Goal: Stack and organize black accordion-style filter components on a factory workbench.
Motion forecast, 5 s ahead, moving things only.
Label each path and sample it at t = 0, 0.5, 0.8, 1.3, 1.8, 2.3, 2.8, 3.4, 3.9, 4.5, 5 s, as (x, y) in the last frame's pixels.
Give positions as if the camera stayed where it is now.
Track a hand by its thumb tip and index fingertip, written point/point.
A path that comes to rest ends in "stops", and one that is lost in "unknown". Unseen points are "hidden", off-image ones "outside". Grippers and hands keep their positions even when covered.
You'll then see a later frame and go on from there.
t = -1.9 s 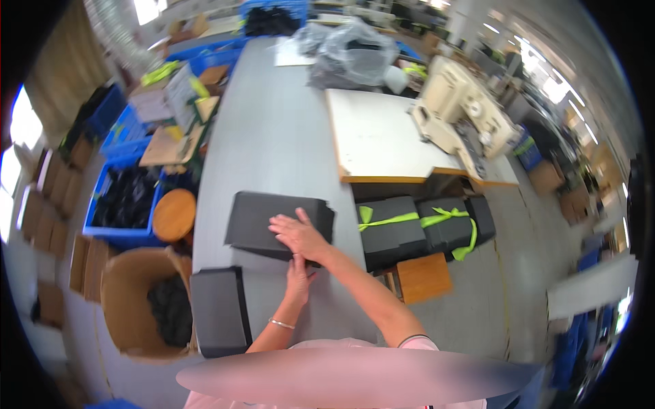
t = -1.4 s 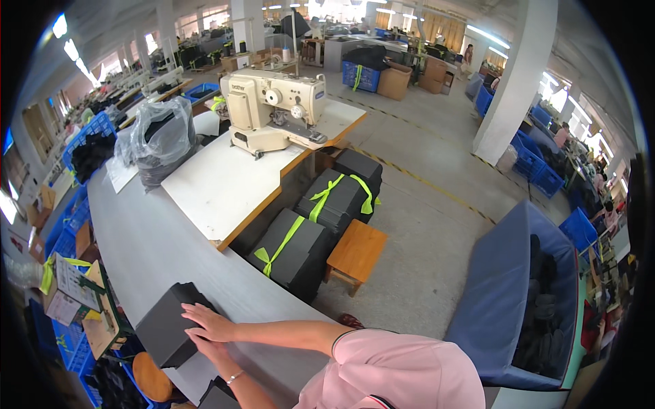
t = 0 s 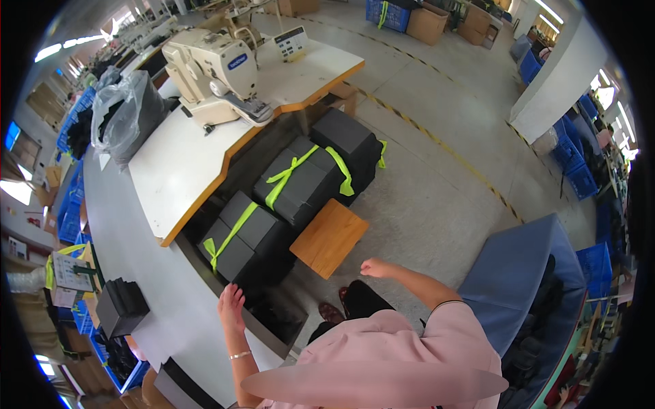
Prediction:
thick stack of black panels: (345, 138) (345, 138) (345, 138) (345, 148) (354, 144) (390, 144) (291, 304) (206, 367) (203, 366) (196, 365) (187, 371)
left hand: (225, 289)/(229, 285) (319, 178)/(322, 179) (349, 146)/(327, 146) (356, 153)/(325, 152) (364, 153)/(330, 150) (402, 174)/(367, 155) (330, 316)/(278, 334) (254, 362)/(243, 371) (264, 374)/(260, 368) (195, 365)/(185, 353) (209, 338)/(184, 327)
right hand: (358, 274)/(359, 270) (388, 169)/(388, 176) (365, 140)/(365, 150) (350, 156)/(354, 169) (359, 148)/(354, 159) (347, 143)/(341, 154) (286, 230)/(287, 239) (182, 343)/(182, 319) (192, 346)/(193, 323) (192, 344)/(192, 323) (232, 366)/(210, 344)

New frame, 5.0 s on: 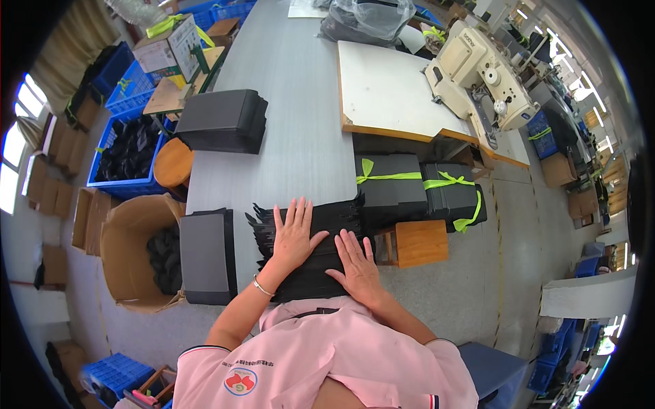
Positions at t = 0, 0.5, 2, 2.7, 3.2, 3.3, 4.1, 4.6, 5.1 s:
right hand: (328, 275)/(337, 240) (357, 280)/(365, 253) (366, 305)/(365, 301) (364, 301)/(361, 293) (363, 301)/(358, 285) (364, 300)/(358, 286) (362, 298)/(359, 289) (361, 297)/(356, 276) (363, 297)/(358, 280)

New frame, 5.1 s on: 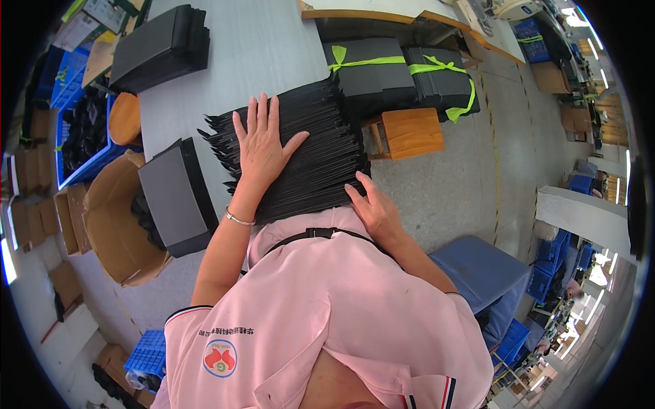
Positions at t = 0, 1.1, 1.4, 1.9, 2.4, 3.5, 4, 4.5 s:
right hand: (359, 204)/(350, 185) (346, 208)/(348, 182) (348, 207)/(350, 188) (348, 206)/(350, 186) (345, 207)/(342, 167) (334, 198)/(339, 165) (335, 190)/(341, 170) (336, 191)/(341, 174)

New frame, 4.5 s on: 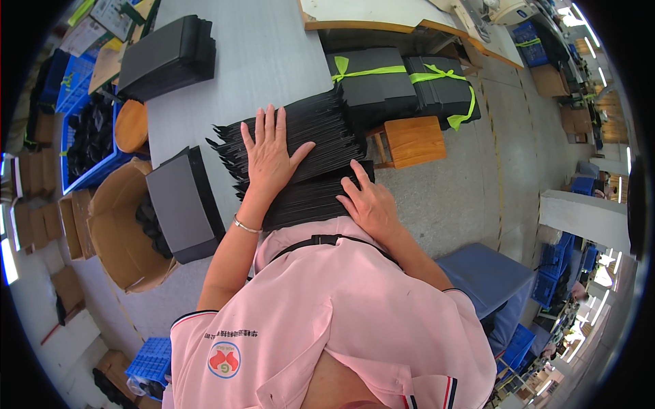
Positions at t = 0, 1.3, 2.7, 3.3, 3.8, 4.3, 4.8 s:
right hand: (341, 199)/(346, 182) (337, 193)/(347, 174) (336, 188)/(344, 172) (335, 187)/(342, 173) (327, 187)/(336, 156) (329, 183)/(335, 156) (329, 182)/(335, 160)

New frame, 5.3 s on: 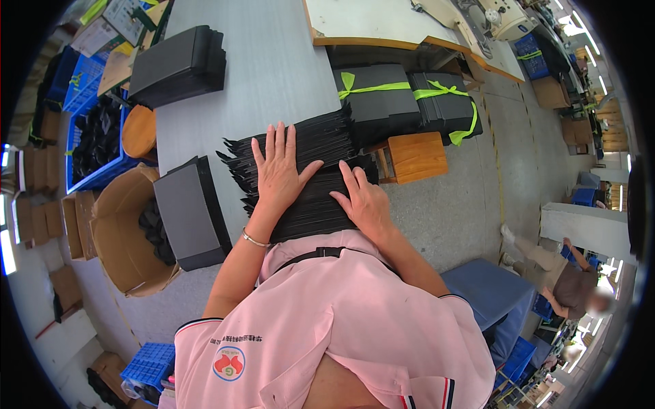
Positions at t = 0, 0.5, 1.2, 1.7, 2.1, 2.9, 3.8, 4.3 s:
right hand: (333, 195)/(343, 167) (332, 194)/(341, 165) (334, 190)/(343, 167) (329, 188)/(341, 156) (330, 187)/(342, 160) (326, 183)/(336, 157) (326, 183)/(338, 158) (320, 179)/(335, 143)

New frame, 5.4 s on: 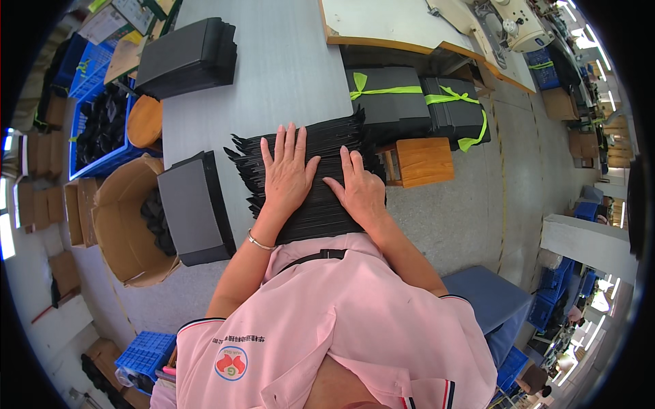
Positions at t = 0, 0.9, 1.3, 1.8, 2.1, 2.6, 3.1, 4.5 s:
thick stack of black panels: (310, 178) (311, 178) (310, 179) (310, 178) (311, 178) (311, 185) (311, 197) (321, 196)
thin stack of black panels: hidden hidden hidden hidden hidden (303, 134) (300, 131) (185, 215)
right hand: (326, 181)/(345, 149) (329, 181)/(346, 153) (329, 180)/(347, 155) (329, 180)/(345, 155) (329, 179)/(345, 155) (328, 179)/(345, 155) (333, 177)/(348, 153) (395, 210)/(395, 199)

